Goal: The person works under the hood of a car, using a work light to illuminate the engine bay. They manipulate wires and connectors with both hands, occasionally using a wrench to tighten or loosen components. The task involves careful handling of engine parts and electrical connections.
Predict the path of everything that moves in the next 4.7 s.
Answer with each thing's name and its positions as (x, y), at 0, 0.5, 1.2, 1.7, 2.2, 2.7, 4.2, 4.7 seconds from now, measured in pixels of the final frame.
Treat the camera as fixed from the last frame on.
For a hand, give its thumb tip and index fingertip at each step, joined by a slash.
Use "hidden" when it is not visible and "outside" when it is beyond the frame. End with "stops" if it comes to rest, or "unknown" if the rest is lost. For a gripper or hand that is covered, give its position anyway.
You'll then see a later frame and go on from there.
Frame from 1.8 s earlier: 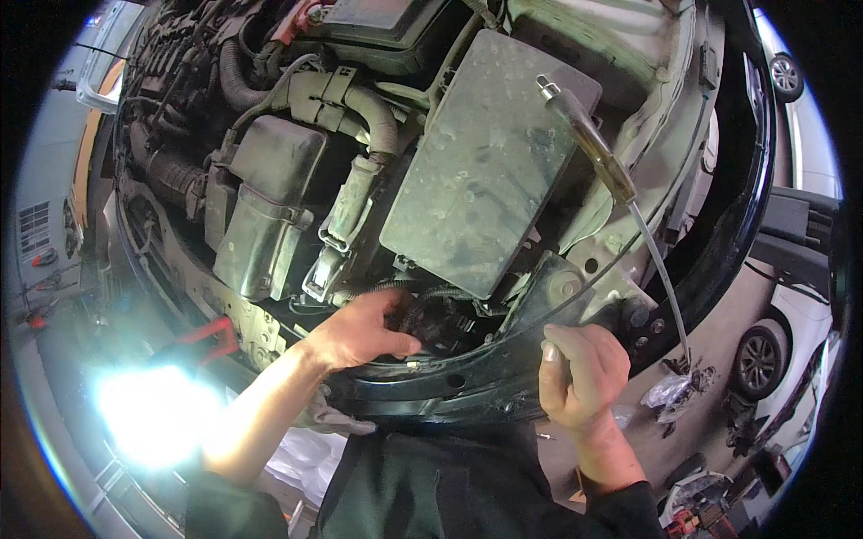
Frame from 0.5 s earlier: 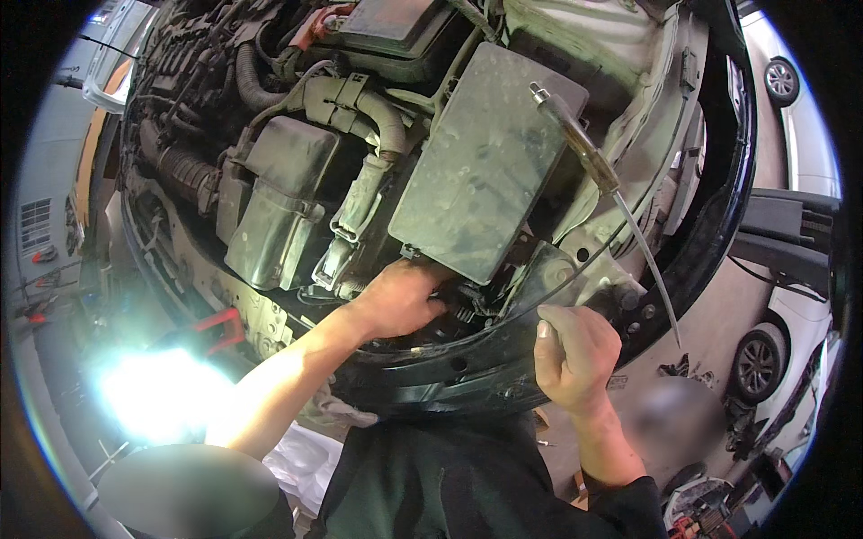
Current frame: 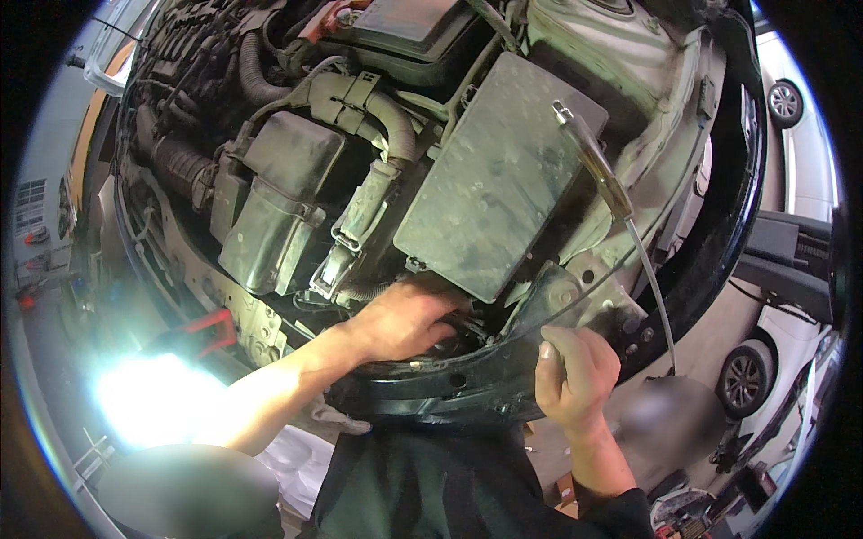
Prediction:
black wiring harness with connectors: (468, 323) (479, 329) (455, 321) (425, 328) (427, 327) (418, 320) (454, 304) (442, 312)
left hand: (444, 335)/(460, 309) (448, 334)/(462, 310) (427, 348)/(406, 327) (413, 354)/(414, 328) (400, 358)/(428, 322) (417, 341)/(426, 321) (436, 310)/(437, 306) (448, 332)/(448, 304)
right hand: (547, 344)/(548, 331) (549, 354)/(550, 337) (551, 360)/(553, 350) (468, 337)/(457, 299) (466, 329)/(459, 308) (440, 332)/(430, 321) (465, 306)/(476, 303) (438, 295)/(451, 278)

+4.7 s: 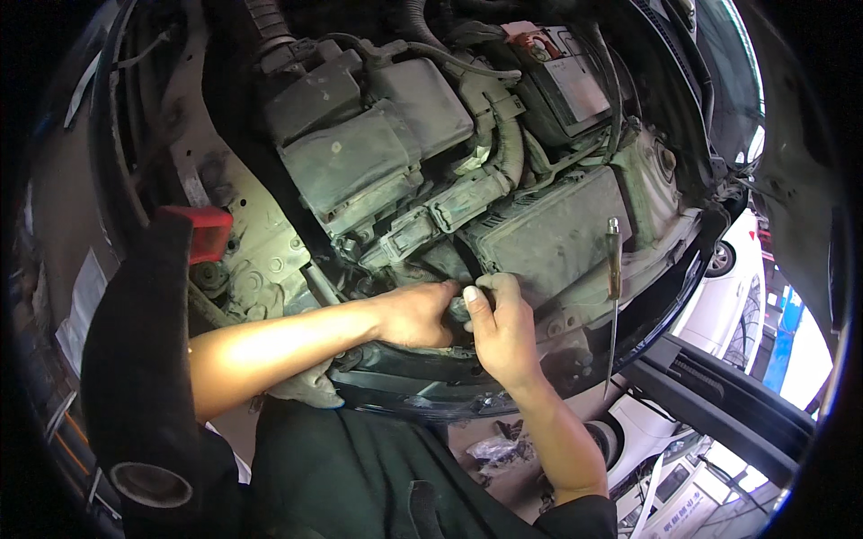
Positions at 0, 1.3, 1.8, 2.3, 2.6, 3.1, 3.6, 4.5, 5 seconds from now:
black wiring harness with connectors: (460, 309) (456, 315) (456, 299) (463, 292) (474, 305) (481, 302) (459, 296) (479, 289) (510, 307)
left hand: (456, 326)/(448, 302) (447, 285)/(445, 284) (439, 323)/(445, 269) (431, 306)/(443, 264) (478, 268)/(463, 239) (446, 299)/(433, 260) (452, 354)/(461, 337) (436, 308)/(454, 287) (448, 323)/(482, 288)
right hand: (472, 294)/(480, 284) (482, 325)/(482, 318) (470, 317)/(468, 317) (476, 318)/(469, 315) (500, 322)/(496, 309) (518, 305)/(526, 286) (493, 296)/(499, 269) (494, 329)/(504, 325) (536, 332)/(540, 313)

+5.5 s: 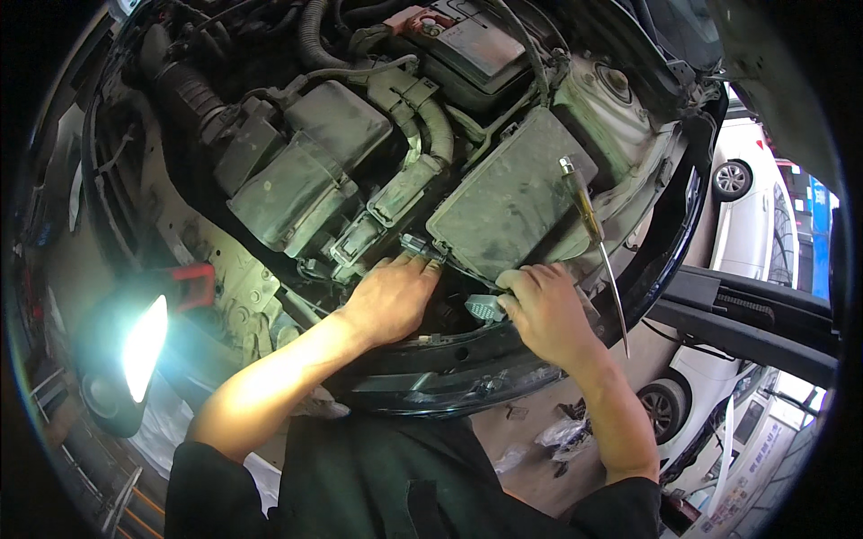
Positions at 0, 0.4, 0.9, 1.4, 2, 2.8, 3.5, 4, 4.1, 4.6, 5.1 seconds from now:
black wiring harness with connectors: (477, 286) (466, 288) (466, 279) (458, 279) (455, 282) (465, 274) (469, 277) (479, 274) stops
left hand: (420, 294)/(427, 274) (428, 304)/(434, 289) (442, 313)/(445, 299) (441, 310)/(439, 296) (427, 293)/(417, 284) (450, 330)/(449, 318) (445, 329)/(451, 319) (439, 321)/(443, 308) (431, 312)/(433, 298) (431, 308)/(431, 293) (442, 321)/(447, 315)
right hand: (506, 302)/(509, 286) (499, 310)/(502, 302) (496, 309)/(496, 305) (488, 317)/(491, 316) (485, 320)/(487, 319) (484, 308)/(496, 289) (502, 293)/(507, 281) (496, 280)/(505, 273) (495, 278)/(504, 272) (501, 278)/(507, 275) (506, 281)/(509, 275)

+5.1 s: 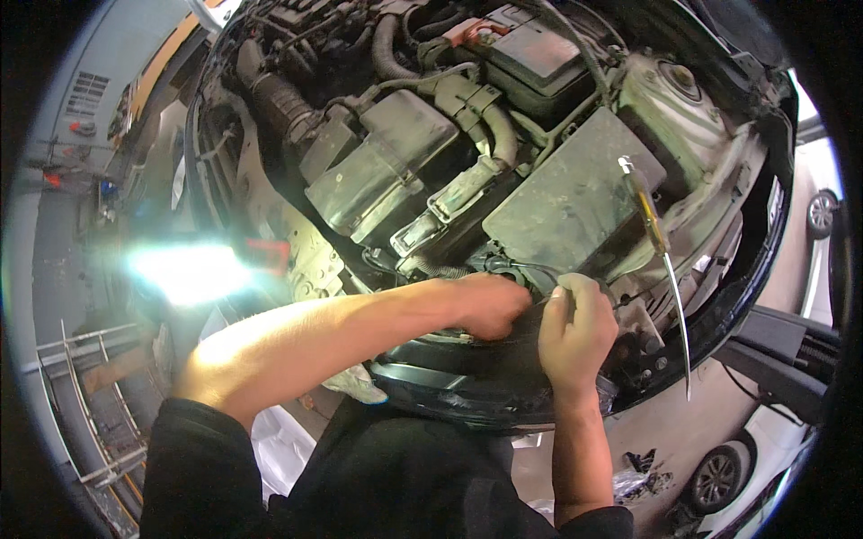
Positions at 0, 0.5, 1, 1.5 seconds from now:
black wiring harness with connectors: (531, 275) (530, 274) (533, 270) (509, 281)
left hand: (498, 328)/(507, 324) (497, 329)/(519, 322) (507, 314)/(521, 311) (456, 316)/(464, 301)

